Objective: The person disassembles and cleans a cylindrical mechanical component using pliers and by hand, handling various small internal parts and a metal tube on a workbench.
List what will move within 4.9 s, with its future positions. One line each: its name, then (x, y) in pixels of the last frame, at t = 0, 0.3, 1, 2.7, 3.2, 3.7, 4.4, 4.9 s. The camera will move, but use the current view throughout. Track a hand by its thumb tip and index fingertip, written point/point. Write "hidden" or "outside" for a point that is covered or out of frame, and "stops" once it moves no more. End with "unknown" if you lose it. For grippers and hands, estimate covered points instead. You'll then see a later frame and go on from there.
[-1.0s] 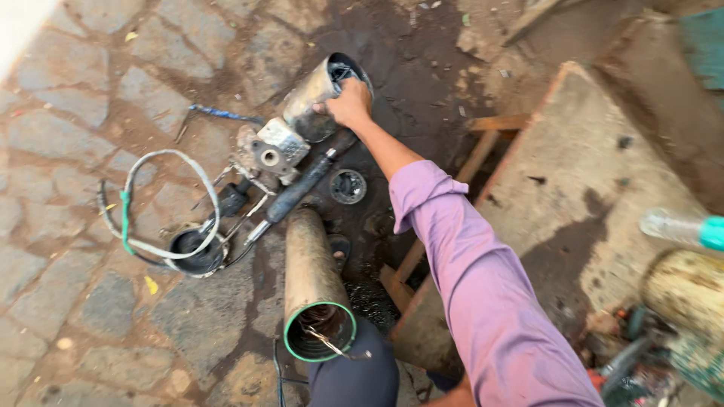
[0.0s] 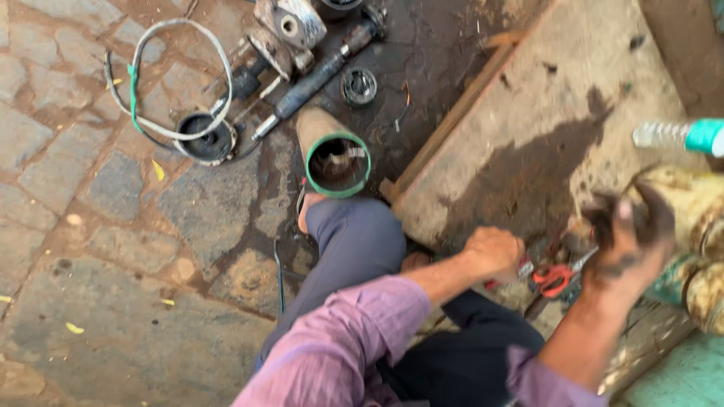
red-handled pliers: (524, 269) (518, 274) (508, 276) (534, 242) (540, 255) stops
black smartphone: hidden (597, 265) (597, 265) (597, 265) (597, 265) (578, 236) (606, 252) (511, 373)
left hand: (504, 273)/(507, 261) (510, 236)/(512, 207) (339, 125)/(300, 71) (303, 81)/(257, 8) (292, 75)/(225, 10) (265, 224)/(225, 192) (373, 322)/(358, 287) (466, 310)/(491, 322)
right hand: (615, 201)/(637, 183) (488, 258)/(508, 256) (501, 232)/(526, 222) (462, 217)/(485, 206) (507, 234)/(522, 230) (551, 234)/(547, 240) (568, 252)/(574, 253) (450, 329)/(450, 314)

